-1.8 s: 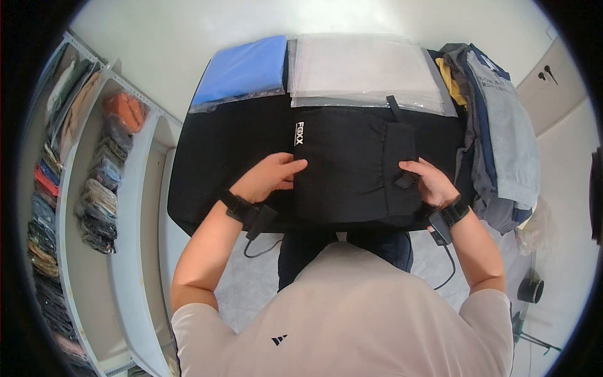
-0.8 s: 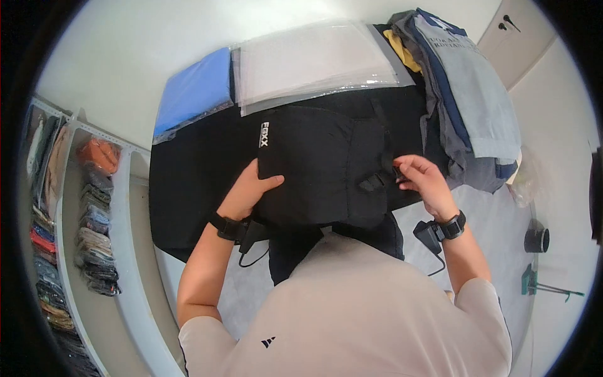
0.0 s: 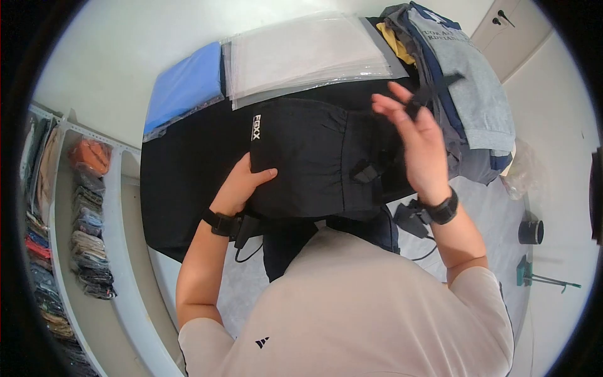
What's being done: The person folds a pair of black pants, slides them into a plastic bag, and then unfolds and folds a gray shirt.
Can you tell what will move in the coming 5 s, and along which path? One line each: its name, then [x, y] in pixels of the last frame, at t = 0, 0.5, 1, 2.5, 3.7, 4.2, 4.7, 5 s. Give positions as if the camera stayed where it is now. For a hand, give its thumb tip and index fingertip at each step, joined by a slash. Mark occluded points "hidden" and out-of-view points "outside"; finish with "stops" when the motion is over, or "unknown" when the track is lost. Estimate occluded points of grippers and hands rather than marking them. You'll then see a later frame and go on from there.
black pants: [315, 158] [313, 157] [311, 158] [317, 154] [357, 143] [353, 142] [414, 142] [409, 145]
left hand: [276, 171]/[272, 155] [275, 172]/[271, 155] [270, 172]/[269, 154] [281, 165]/[271, 138] [375, 185]/[369, 139] [372, 188]/[362, 166] [247, 93]/[248, 85] [247, 92]/[249, 87]
right hand: [392, 112]/[384, 92] [389, 140]/[385, 140] [353, 158]/[347, 154] [334, 195]/[322, 174] [384, 146]/[373, 161] [370, 163]/[360, 160] [425, 157]/[413, 147] [420, 160]/[411, 143]

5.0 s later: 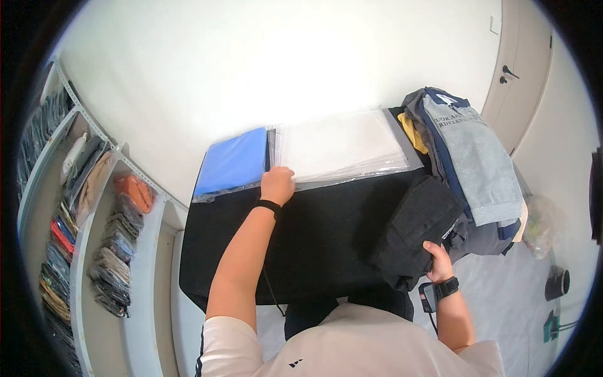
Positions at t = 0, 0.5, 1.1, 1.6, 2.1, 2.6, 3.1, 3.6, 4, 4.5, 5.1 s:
black pants: [417, 231] [418, 230] [420, 230] [422, 229] [490, 232] [474, 236] [380, 261] [381, 234] [368, 199] [385, 193] [385, 206]
clear plastic bag: hidden hidden [336, 151] [339, 186] [372, 214] [343, 213] [334, 211] [316, 199] [356, 185] [380, 181] [388, 207]
left hand: [288, 181]/[289, 177] [285, 183]/[286, 183] [289, 183]/[287, 182] [342, 204]/[341, 199] [337, 257]/[339, 232] [349, 278]/[350, 255] [314, 240]/[324, 212] [363, 236]/[374, 201] [409, 270]/[435, 247] [363, 252]/[354, 215] [340, 270]/[342, 262]

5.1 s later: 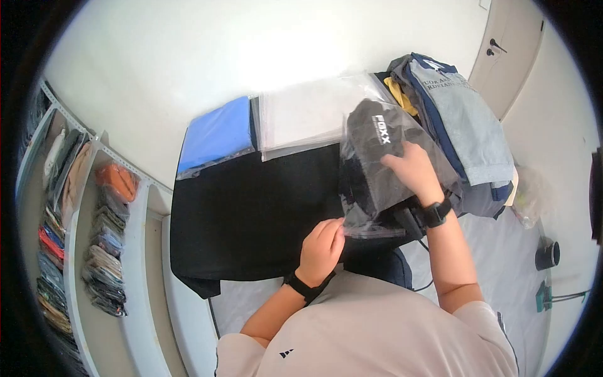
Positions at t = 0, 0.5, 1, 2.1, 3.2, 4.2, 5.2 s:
black pants: [382, 162] [357, 175] [333, 186] [321, 172] [317, 177] [312, 183] [311, 164]
clear plastic bag: [386, 162] [357, 177] [336, 191] [324, 182] [324, 187] [320, 197] [318, 190]
left hand: [341, 231]/[342, 222] [327, 243]/[315, 226] [314, 250]/[298, 232] [305, 253]/[299, 260] [351, 259]/[348, 240] [260, 203]/[261, 208] [280, 200]/[281, 204]
right hand: [385, 157]/[398, 154] [362, 147]/[375, 144] [342, 195]/[349, 163] [330, 189]/[301, 183] [332, 200]/[330, 169] [374, 157]/[379, 170] [365, 174]/[363, 177]

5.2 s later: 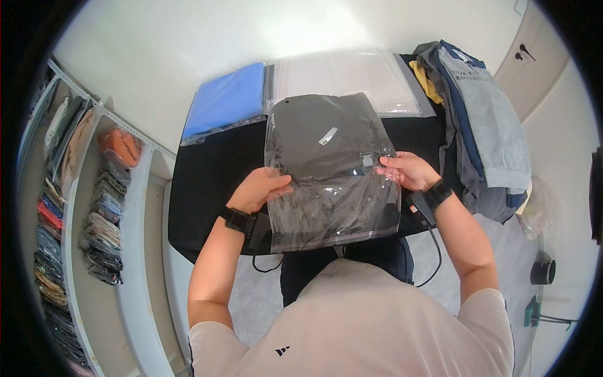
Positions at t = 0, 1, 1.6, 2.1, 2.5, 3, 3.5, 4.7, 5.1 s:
black pants: [326, 139] [333, 162] [337, 184] [337, 186] [335, 183] [345, 185] [340, 182] [331, 180] [331, 176]
clear plastic bag: [330, 168] [336, 189] [339, 204] [339, 199] [335, 185] [346, 188] [341, 185] [333, 182] [333, 178]
left hand: [288, 175]/[288, 180] [272, 220]/[276, 226] [278, 246]/[283, 239] [279, 239]/[281, 240] [273, 210]/[280, 226] [274, 208]/[282, 226] [280, 231]/[287, 234] [332, 223]/[333, 189] [332, 226]/[333, 183]
right hand: [383, 157]/[380, 159] [413, 197]/[415, 202] [410, 221]/[405, 216] [413, 211]/[407, 214] [408, 193]/[401, 200] [422, 186]/[414, 189] [419, 183]/[411, 191] [355, 214]/[348, 187] [363, 210]/[350, 187]

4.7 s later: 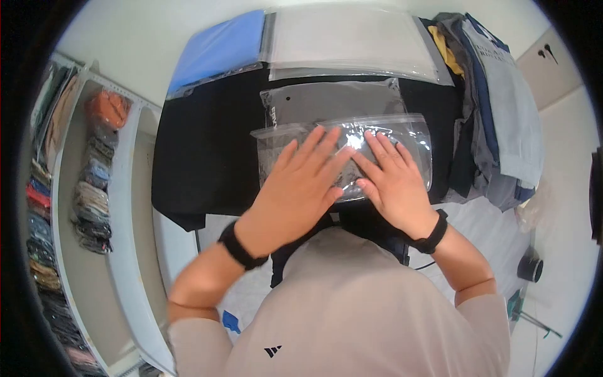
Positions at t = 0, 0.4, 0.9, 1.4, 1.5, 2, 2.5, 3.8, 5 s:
black pants: [337, 141] [336, 137] [336, 137] [338, 136] [337, 134] [335, 134] [336, 138] [323, 91] [318, 151]
clear plastic bag: [339, 143] [337, 138] [337, 139] [339, 139] [339, 137] [335, 137] [337, 141] [323, 91] [318, 151]
right hand: [361, 183]/[356, 150] [369, 179]/[357, 150] [369, 177]/[355, 149] [378, 158]/[362, 134] [379, 154]/[361, 132] [378, 155]/[359, 134] [376, 154]/[359, 134] [404, 116]/[400, 92] [382, 131]/[389, 141]

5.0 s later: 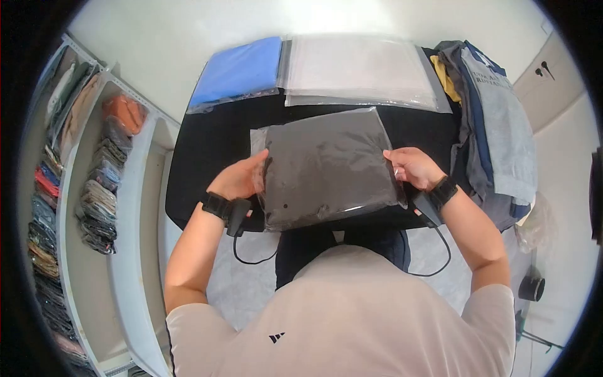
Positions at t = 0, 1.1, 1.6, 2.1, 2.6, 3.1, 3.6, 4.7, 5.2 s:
black pants: [327, 167] [231, 59] stops
clear plastic bag: [327, 167] [231, 59] stops
gray printed shirt: [501, 127] [501, 127] [501, 127] [501, 127] [514, 136] [506, 127] [528, 90] [387, 80] [462, 90]
left hand: [265, 150]/[281, 156] [212, 69]/[215, 69] [216, 72]/[222, 76] [271, 124]/[274, 137] [277, 148]/[278, 158] [276, 145]/[277, 156] [276, 146]/[278, 156] [305, 112]/[313, 100] [200, 87]/[206, 77]
right hand: [384, 151]/[390, 160] [418, 160]/[410, 163] [417, 160]/[409, 163] [417, 163]/[408, 164] [486, 93]/[484, 93] [477, 80]/[475, 81] unknown

